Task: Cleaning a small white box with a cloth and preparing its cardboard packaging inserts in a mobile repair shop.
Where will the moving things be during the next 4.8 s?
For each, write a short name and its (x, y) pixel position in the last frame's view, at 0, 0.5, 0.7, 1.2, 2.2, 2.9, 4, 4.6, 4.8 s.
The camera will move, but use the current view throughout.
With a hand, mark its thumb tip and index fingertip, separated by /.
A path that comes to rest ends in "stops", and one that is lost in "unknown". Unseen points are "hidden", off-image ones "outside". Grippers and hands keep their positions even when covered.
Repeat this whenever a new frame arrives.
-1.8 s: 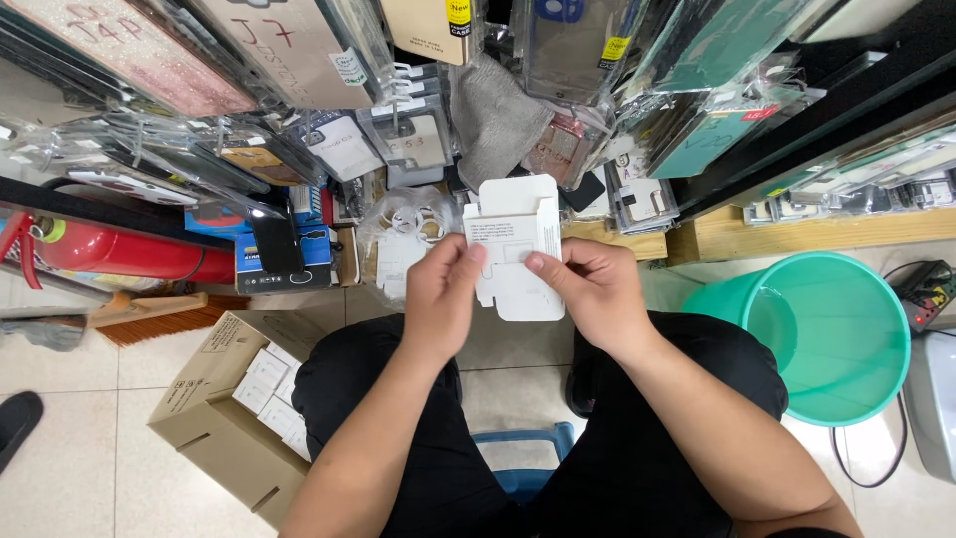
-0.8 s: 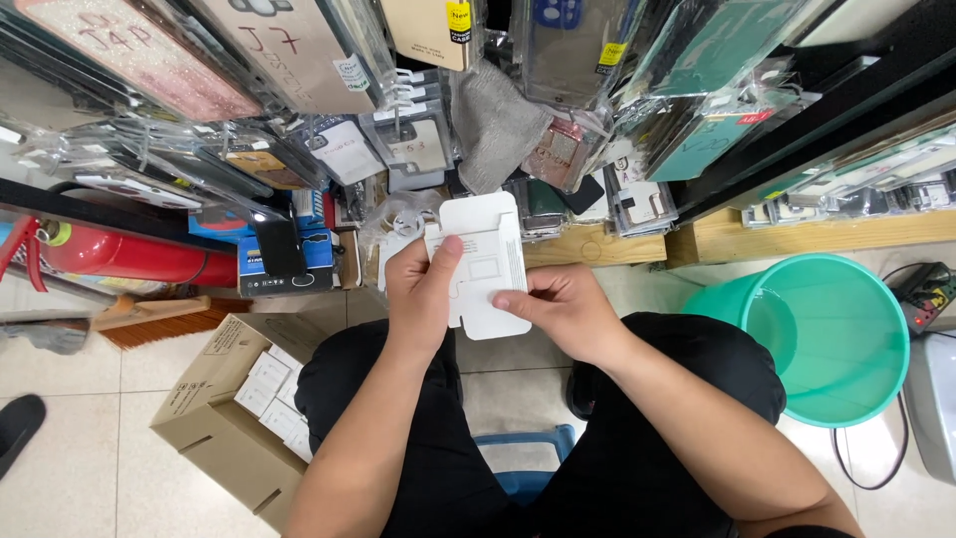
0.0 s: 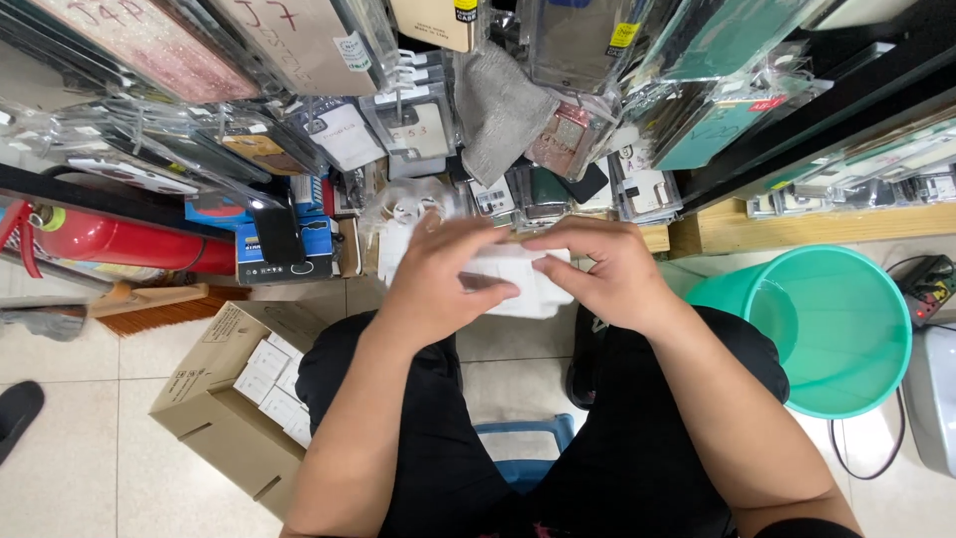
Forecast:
small white cardboard box: (511, 279) (511, 244) (510, 260) (502, 270) (506, 253) (493, 250) (501, 248) (511, 256) (508, 248)
left hand: (514, 287)/(509, 233) (503, 263)/(486, 231) (524, 282)/(507, 241) (524, 292)/(508, 248) (517, 288)/(491, 197) (502, 270)/(484, 202) (517, 283)/(488, 202) (526, 303)/(522, 237) (527, 290)/(511, 234)
right hand: (538, 257)/(523, 244) (545, 259)/(569, 226) (540, 266)/(562, 232) (543, 281)/(538, 253) (545, 271)/(538, 276) (531, 277)/(511, 283) (535, 278)/(520, 276) (540, 252)/(554, 232) (542, 245)/(558, 236)

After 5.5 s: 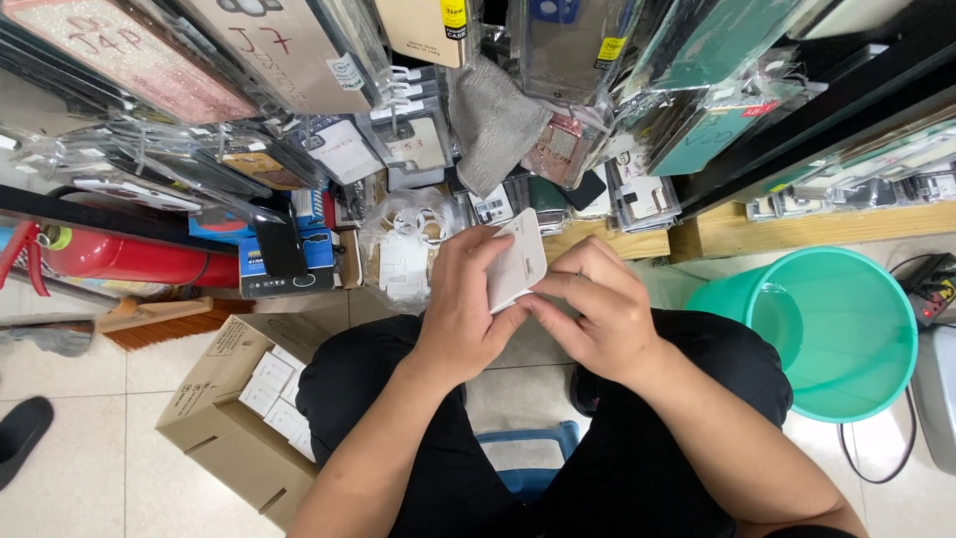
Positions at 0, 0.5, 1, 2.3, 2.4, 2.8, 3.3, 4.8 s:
small white cardboard box: (515, 262) (509, 265) (503, 261) (520, 320) (518, 321) (514, 306) stops
left hand: (534, 297)/(510, 235) (537, 304)/(499, 235) (525, 302)/(491, 232) (505, 279)/(509, 274) (505, 278)/(509, 277) (499, 273)/(506, 283) (516, 274)/(513, 268) (514, 287)/(497, 262)
right hand: (527, 292)/(530, 289) (526, 295)/(534, 297) (516, 291)/(531, 283) (525, 277)/(516, 271) (525, 279)/(516, 274) (525, 283)/(515, 275) (526, 283)/(518, 267) (528, 283)/(527, 258)

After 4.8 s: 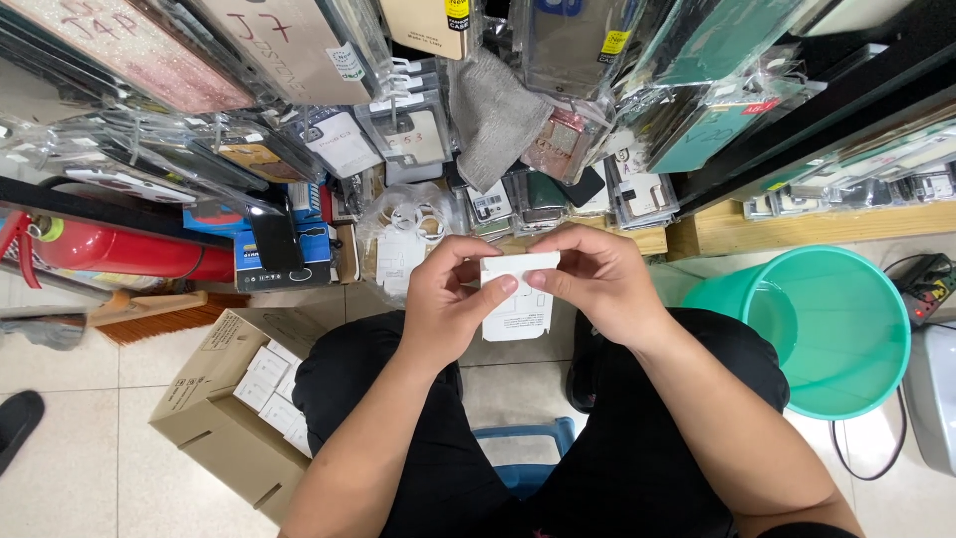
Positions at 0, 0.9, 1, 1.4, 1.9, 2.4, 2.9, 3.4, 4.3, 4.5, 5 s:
small white cardboard box: (517, 296) (512, 294) (512, 293) (505, 295) (503, 302) (524, 292) (525, 321) (527, 321) (539, 301) (534, 314) (534, 320)
left hand: (515, 282)/(497, 257) (522, 286)/(499, 252) (521, 288)/(501, 253) (509, 282)/(485, 251) (507, 287)/(485, 263) (520, 308)/(530, 248) (553, 388)/(531, 281) (563, 374)/(529, 286) (544, 362)/(541, 267) (538, 360)/(543, 273) (527, 347)/(558, 276)
right hand: (529, 278)/(528, 253) (544, 262)/(537, 251) (545, 265)/(538, 252) (531, 288)/(527, 248) (529, 285)/(524, 261) (533, 302)/(533, 268) (584, 422)/(542, 355) (559, 362)/(543, 276) (589, 268)/(554, 244) (570, 285)/(553, 276) (560, 283)/(559, 275)

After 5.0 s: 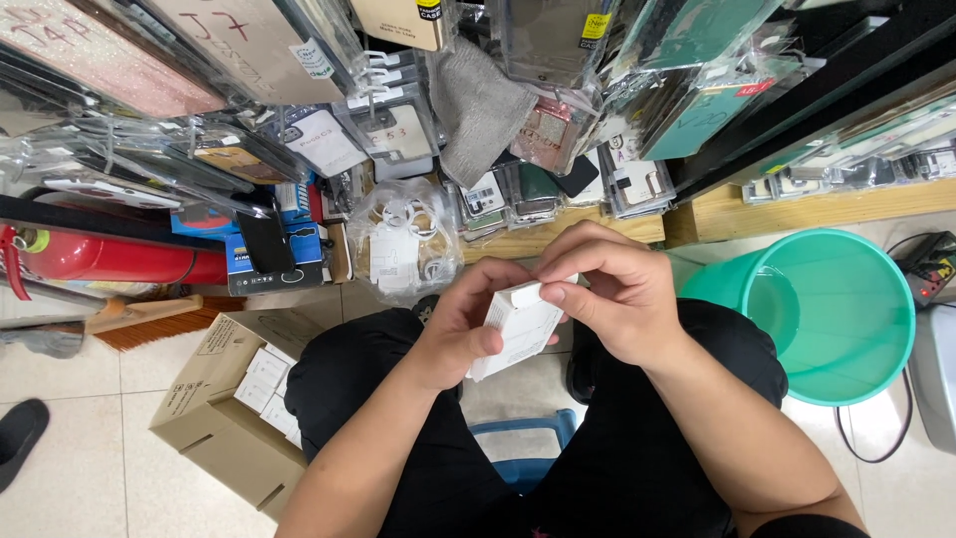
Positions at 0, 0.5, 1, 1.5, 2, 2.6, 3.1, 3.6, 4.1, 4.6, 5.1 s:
small white cardboard box: (517, 324) (515, 316) (496, 314) (495, 311) (493, 311) (494, 316) (495, 310) (484, 309) (446, 281) (326, 246) (317, 243)
left hand: (508, 355)/(542, 277) (496, 297)/(506, 256) (470, 289)/(482, 274) (486, 283)/(482, 263) (491, 276)/(478, 268) (496, 281)/(486, 277) (488, 287)/(485, 270) (470, 266)/(502, 246) (410, 222)/(447, 213) (261, 204)/(295, 183) (246, 211)/(289, 191)
right hand: (544, 285)/(543, 276) (528, 276)/(525, 271) (514, 294)/(515, 268) (510, 289)/(509, 259) (510, 285)/(501, 264) (513, 301)/(506, 278) (513, 291)/(511, 269) (489, 329)/(498, 248) (493, 333)/(513, 188) (424, 280)/(423, 273) (419, 259)/(421, 250)

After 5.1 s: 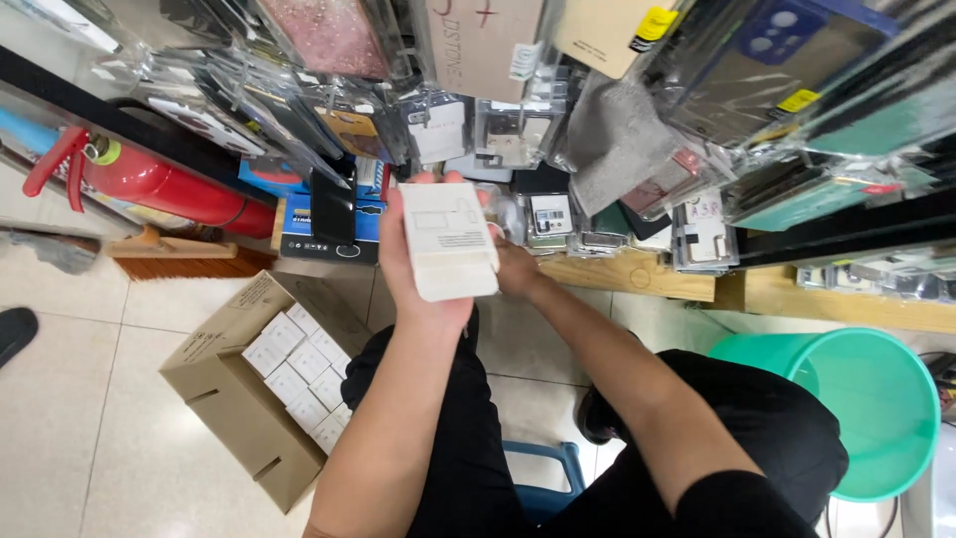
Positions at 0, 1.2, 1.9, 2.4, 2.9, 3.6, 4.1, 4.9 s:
small white cardboard box: (448, 239) (668, 350) (615, 325) (636, 278) (646, 293) (651, 314) (663, 316) (665, 318)
coiled white cable: hidden (690, 368) (709, 303) (763, 278) (763, 291) (690, 313) hidden hidden
left hand: (393, 191)/(433, 180) (695, 347)/(696, 323) (626, 294)/(627, 271) (602, 280)/(607, 256) (647, 327)/(642, 240) (639, 346)/(655, 268) (656, 343)/(662, 274) (662, 340)/(631, 279)
right hand: (482, 267)/(481, 257) (721, 383)/(733, 357) (724, 329)/(714, 303) (772, 307)/(740, 280) (766, 326)/(836, 271) (696, 333)/(712, 303) (676, 351)/(683, 320) (689, 331)/(714, 296)

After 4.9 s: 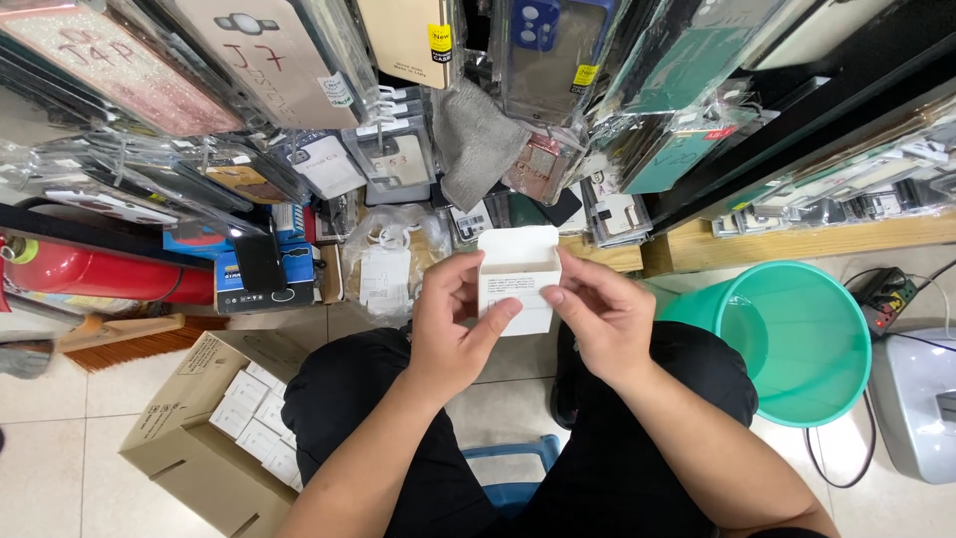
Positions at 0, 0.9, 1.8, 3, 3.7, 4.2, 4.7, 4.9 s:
small white cardboard box: (518, 284) (515, 361) (520, 301) (516, 317) (509, 310) (520, 303) (521, 309) (516, 311)
left hand: (516, 304)/(478, 256) (492, 323)/(494, 330) (500, 295)/(495, 249) (511, 281)/(511, 284) (506, 285)/(507, 284) (519, 294)/(509, 263) (518, 303)/(505, 272) (514, 298)/(502, 273)
right hand: (546, 291)/(557, 255) (548, 353)/(551, 346) (540, 288)/(540, 240) (528, 286)/(517, 281) (513, 291)/(513, 279) (539, 261)/(531, 259) (539, 282)/(534, 273) (538, 281)/(528, 275)

